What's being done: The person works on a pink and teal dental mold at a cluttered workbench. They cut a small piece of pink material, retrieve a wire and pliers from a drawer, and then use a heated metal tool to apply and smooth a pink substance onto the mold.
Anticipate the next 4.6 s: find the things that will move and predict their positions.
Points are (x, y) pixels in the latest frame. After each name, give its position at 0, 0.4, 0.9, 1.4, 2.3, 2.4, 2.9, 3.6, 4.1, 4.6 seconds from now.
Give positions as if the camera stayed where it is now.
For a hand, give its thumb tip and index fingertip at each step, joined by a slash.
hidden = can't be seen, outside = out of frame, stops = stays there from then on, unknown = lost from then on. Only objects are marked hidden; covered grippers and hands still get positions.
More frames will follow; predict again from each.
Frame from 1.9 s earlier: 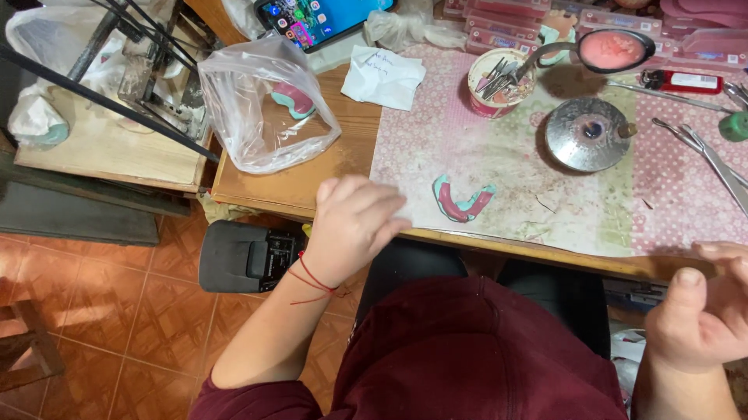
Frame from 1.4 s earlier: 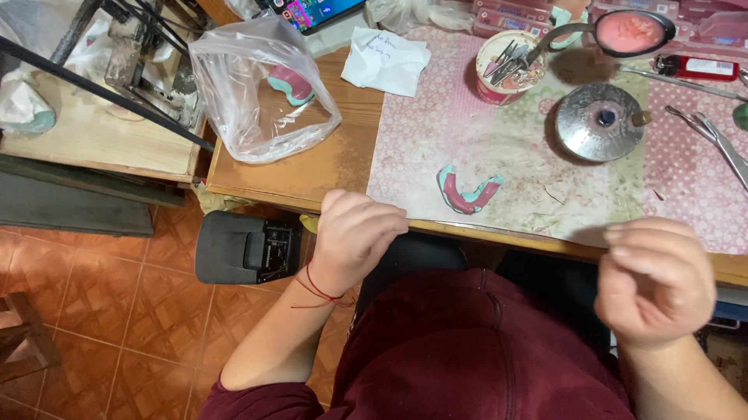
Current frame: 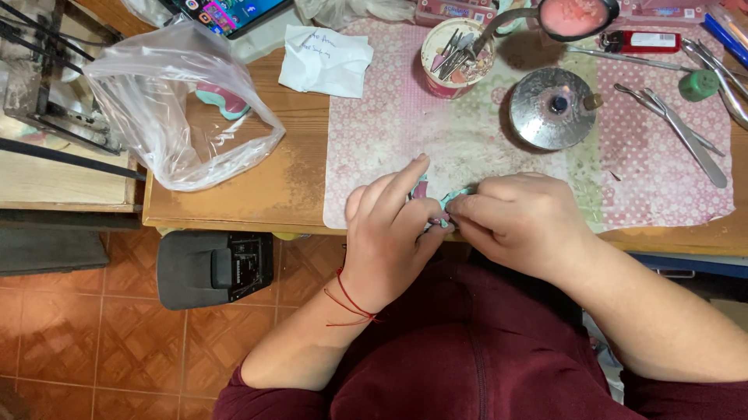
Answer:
right hand: (460, 211)/(459, 214) (463, 210)/(483, 224) (460, 216)/(464, 219) (452, 222)/(458, 217) (455, 214)/(458, 217) (453, 219)/(457, 219) (531, 211)/(532, 197) (459, 215)/(451, 201) (460, 208)/(458, 207) (460, 217)/(466, 214)

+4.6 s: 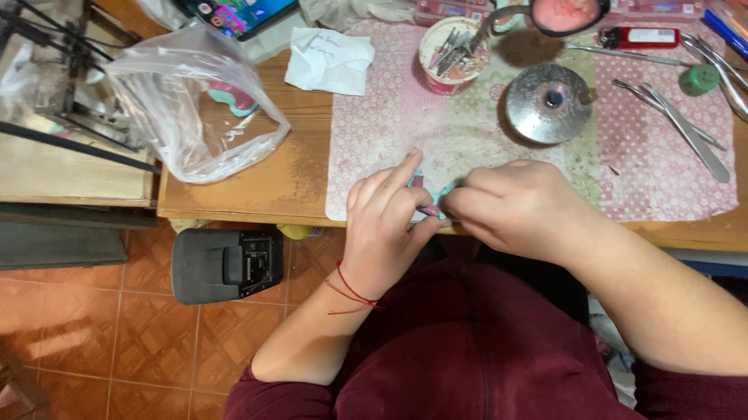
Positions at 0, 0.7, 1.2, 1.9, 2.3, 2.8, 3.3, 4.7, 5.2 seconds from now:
pink and teal dental mold: (432, 204) (433, 205) (432, 210) (431, 201) (434, 200) (435, 200) (430, 201) (437, 152) (446, 125)
round metal alcohol burner: (548, 104) (548, 104) (548, 104) (548, 104) (548, 104) (548, 104) (548, 104) (551, 90) (548, 60)
left hand: (448, 216)/(425, 203) (444, 218)/(422, 199) (443, 214)/(425, 204) (445, 210)/(425, 209) (442, 214)/(425, 210) (442, 214)/(426, 209) (436, 208)/(425, 211) (435, 157)/(422, 138) (446, 141)/(422, 109)
right hand: (453, 207)/(460, 205) (459, 196)/(470, 204) (450, 207)/(458, 208) (446, 211)/(445, 203) (459, 200)/(454, 195) (460, 200)/(460, 208) (455, 199)/(453, 207) (527, 164)/(536, 135) (506, 172)/(528, 100)

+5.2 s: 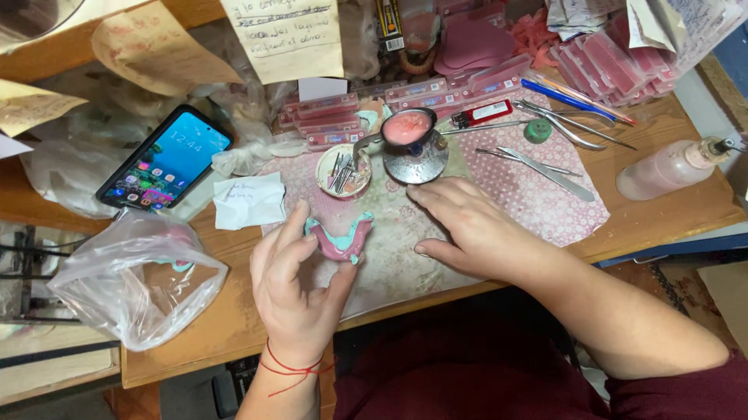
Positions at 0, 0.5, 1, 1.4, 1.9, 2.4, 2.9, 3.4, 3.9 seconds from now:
thin metal wax spatula: (529, 162) (529, 162) (529, 162) (529, 162) (529, 162) (534, 149) (544, 113) (566, 137) (459, 223)
left hand: (348, 254)/(312, 246) (350, 248)/(310, 233) (350, 248)/(307, 231) (353, 250)/(306, 231) (359, 255)/(308, 235) (359, 252)/(311, 235) (347, 248)/(308, 232) (337, 248)/(303, 217) (339, 243)/(309, 215)
right hand: (417, 250)/(411, 191) (463, 143)/(436, 119) (434, 185)/(438, 130) (511, 137)/(519, 113) (554, 186)/(556, 179) (544, 181)/(542, 176) (561, 156)/(565, 147) (558, 185)/(539, 143) (436, 234)/(426, 219)

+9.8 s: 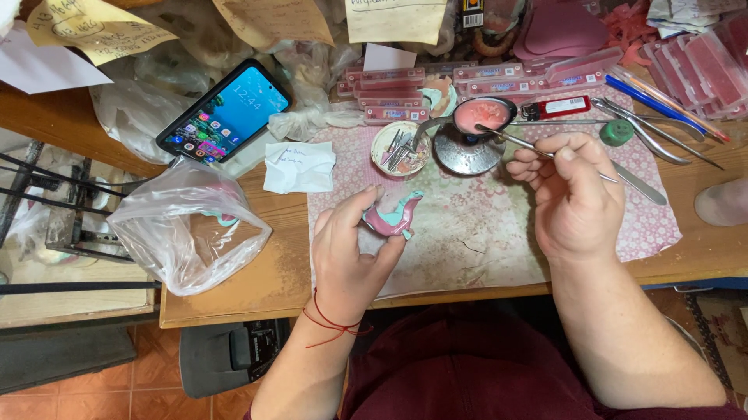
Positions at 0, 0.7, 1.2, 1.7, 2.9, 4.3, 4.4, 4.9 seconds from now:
thin metal wax spatula: (546, 153) (546, 155) (496, 217) (486, 226) (492, 228) (540, 156) stops
right hand: (561, 153)/(546, 147) (560, 155)/(546, 148) (509, 221)/(490, 213) (493, 238)/(474, 230) (496, 240)/(480, 234) (548, 151)/(529, 145) stops

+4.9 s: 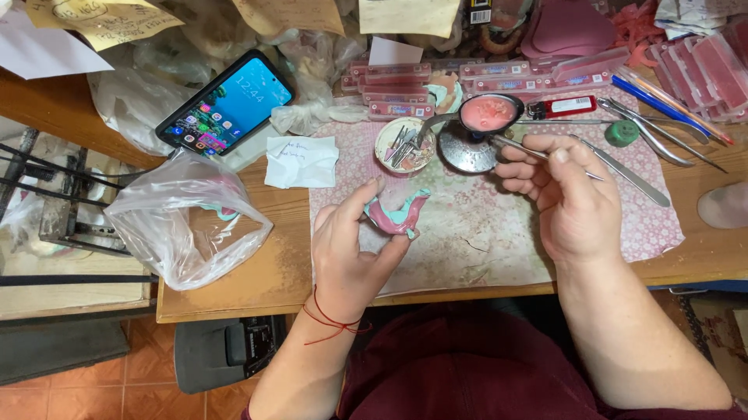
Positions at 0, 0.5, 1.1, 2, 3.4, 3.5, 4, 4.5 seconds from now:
thin metal wax spatula: (543, 156) (545, 156) (555, 151) (556, 155) (505, 224) (504, 226) (497, 211) (473, 210)
right hand: (551, 153)/(530, 144) (553, 152)/(533, 143) (569, 156)/(551, 143) (577, 161)/(555, 150) (519, 232)/(501, 224) (518, 232)/(500, 224) (486, 253)/(480, 245) (453, 266)/(467, 249)

